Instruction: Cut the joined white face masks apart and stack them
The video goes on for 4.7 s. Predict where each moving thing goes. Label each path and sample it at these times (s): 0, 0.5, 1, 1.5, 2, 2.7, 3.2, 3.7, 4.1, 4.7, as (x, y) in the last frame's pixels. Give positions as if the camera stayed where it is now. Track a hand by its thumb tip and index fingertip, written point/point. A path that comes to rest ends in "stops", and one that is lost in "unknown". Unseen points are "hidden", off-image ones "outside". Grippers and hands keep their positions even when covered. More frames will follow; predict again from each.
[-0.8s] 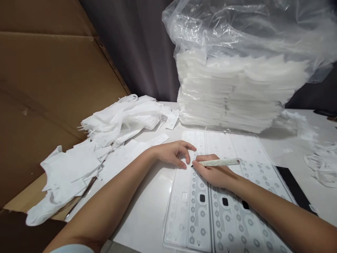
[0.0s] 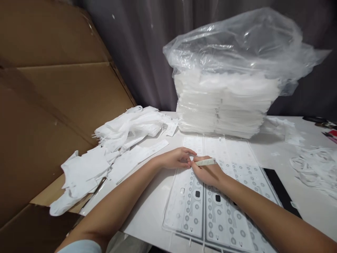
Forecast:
white craft knife: (204, 162) (204, 162) (216, 155) (225, 158) (224, 158) (223, 160) (226, 162) (234, 152) (236, 146) (235, 146)
white mask piece: (178, 197) (182, 185) (122, 172) (172, 194) (172, 194) (172, 194) (172, 194) hidden hidden hidden
white mask piece: (195, 200) (195, 200) (195, 200) (195, 200) (197, 196) (208, 187) (127, 213) (192, 173) stops
left hand: (191, 167)/(190, 169) (175, 160)/(174, 163) (148, 143)/(148, 143) (196, 160)/(196, 161) (203, 165)/(203, 167) (191, 157)/(191, 163) (156, 158)/(153, 162) (182, 160)/(176, 162) (198, 153)/(195, 153) (218, 168)/(219, 169)
right hand: (194, 163)/(199, 172) (195, 161)/(203, 169) (201, 160)/(206, 166) (209, 161)/(209, 165) (209, 162)/(210, 165) (210, 163)/(213, 166) (210, 164)/(212, 169) (217, 147)/(217, 155) (218, 150)/(224, 161) (218, 151)/(224, 161)

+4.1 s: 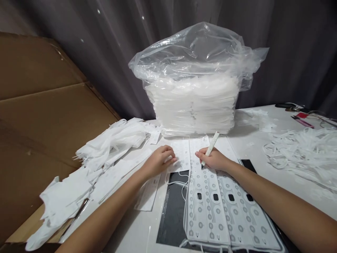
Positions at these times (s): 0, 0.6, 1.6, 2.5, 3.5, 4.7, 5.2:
white craft knife: (211, 146) (210, 147) (209, 148) (209, 150) (233, 150) (226, 156) (225, 159)
white mask piece: (199, 202) (199, 202) (197, 202) (55, 228) (157, 181) stops
white mask piece: (216, 204) (216, 204) (216, 204) (216, 204) (216, 204) (206, 203) (208, 201)
left hand: (176, 159)/(175, 160) (198, 171)/(200, 171) (198, 169)/(199, 170) (84, 144)/(95, 150) (211, 176)/(209, 159) (205, 167)/(207, 170) (195, 170)/(199, 176)
right hand: (195, 153)/(203, 163) (196, 154)/(202, 163) (197, 155)/(202, 164) (196, 157)/(207, 162) (211, 153)/(221, 160) (210, 160)/(217, 165) (210, 162)/(217, 166)

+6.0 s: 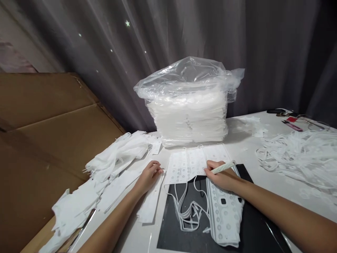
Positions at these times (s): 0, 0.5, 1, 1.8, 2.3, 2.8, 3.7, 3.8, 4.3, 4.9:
white craft knife: (222, 168) (229, 146) (229, 147) (228, 148) (227, 148) (227, 150) (250, 142) (252, 150) stops
white mask piece: (151, 199) (155, 187) (155, 187) (155, 187) (155, 187) (155, 187) hidden hidden hidden hidden
white mask piece: (220, 209) (220, 209) (220, 209) (227, 206) (227, 192) (89, 212) (154, 186) stops
white mask piece: (234, 209) (234, 209) (234, 209) (234, 209) (234, 209) (234, 209) (239, 192) (239, 204) (247, 205) (247, 205)
left hand: (163, 168)/(161, 172) (198, 177)/(191, 162) (212, 182)/(210, 168) (220, 173)/(222, 174) (207, 168)/(211, 172) (118, 168)/(124, 167) (250, 202)/(246, 194) (247, 191)/(244, 190) (238, 189)/(236, 176) (234, 174)/(234, 172)
right hand: (206, 170)/(214, 173) (217, 160)/(225, 159) (220, 164)/(226, 162) (222, 165)/(226, 163) (222, 164)/(226, 162) (222, 167)/(226, 164) (227, 152)/(238, 155) (232, 158)/(242, 161) (235, 158)/(245, 160) (236, 160)/(244, 163)

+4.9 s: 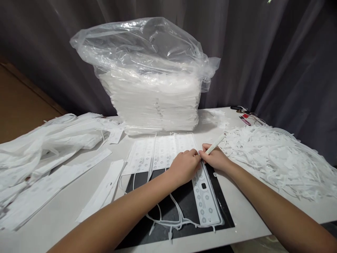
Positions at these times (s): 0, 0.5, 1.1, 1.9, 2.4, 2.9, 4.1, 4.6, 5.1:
white craft knife: (214, 145) (211, 145) (214, 149) (223, 155) (232, 149) (227, 158) (283, 144) (246, 160) (213, 174)
white mask piece: (205, 193) (205, 188) (64, 204) hidden hidden hidden hidden hidden hidden
stack of white mask pieces: hidden hidden hidden (104, 205) (96, 172) (139, 162) (160, 179) (164, 165) (166, 170)
left hand: (197, 166)/(198, 164) (193, 160)/(194, 165) (48, 174)/(50, 178) (122, 183)/(106, 185) (105, 161)/(99, 152) (136, 151)/(142, 140) (163, 183)/(160, 177) (163, 169)/(161, 167) (163, 171)/(157, 175)
right hand: (200, 153)/(207, 155) (201, 153)/(207, 155) (200, 157)/(206, 160) (202, 146)/(202, 157) (217, 136)/(221, 142) (217, 141)/(221, 145) (253, 120)/(255, 132) unknown

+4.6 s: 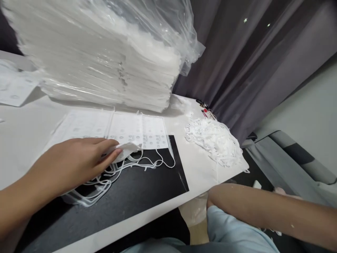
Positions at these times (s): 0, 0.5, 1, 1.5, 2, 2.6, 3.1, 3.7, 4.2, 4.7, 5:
white craft knife: (206, 145) (179, 157) (147, 172) (139, 172) (135, 170) (126, 184) (132, 177) (154, 187) (146, 197) (145, 196) (159, 185)
stack of white mask pieces: (121, 150) (123, 155) (118, 152) (118, 153) (117, 150) (117, 157) (93, 160) (111, 182) (121, 173) (121, 175) (117, 188)
left hand: (121, 153)/(114, 153) (120, 156)/(107, 163) (105, 157)/(101, 151) (104, 155)/(97, 151) (110, 155)/(102, 147) (98, 167)/(113, 154) (95, 149)/(93, 135) (120, 181)/(131, 158) (128, 177)/(133, 175) (127, 180)/(134, 171) (123, 184)/(135, 162)

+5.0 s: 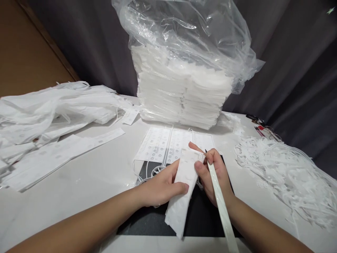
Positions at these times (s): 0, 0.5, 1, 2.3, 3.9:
white craft knife: (221, 204) (221, 204) (224, 198) (215, 189) (195, 188)
stack of white mask pieces: (183, 191) (183, 191) (174, 180) (169, 185) (90, 164)
left hand: (187, 189)/(193, 170) (184, 190)/(193, 170) (170, 180)/(187, 166) (165, 187)/(174, 182) (95, 162)/(106, 148)
right hand: (196, 162)/(209, 167) (201, 158)/(212, 163) (205, 160)/(226, 165) (204, 157)/(219, 163) (179, 174)/(181, 180)

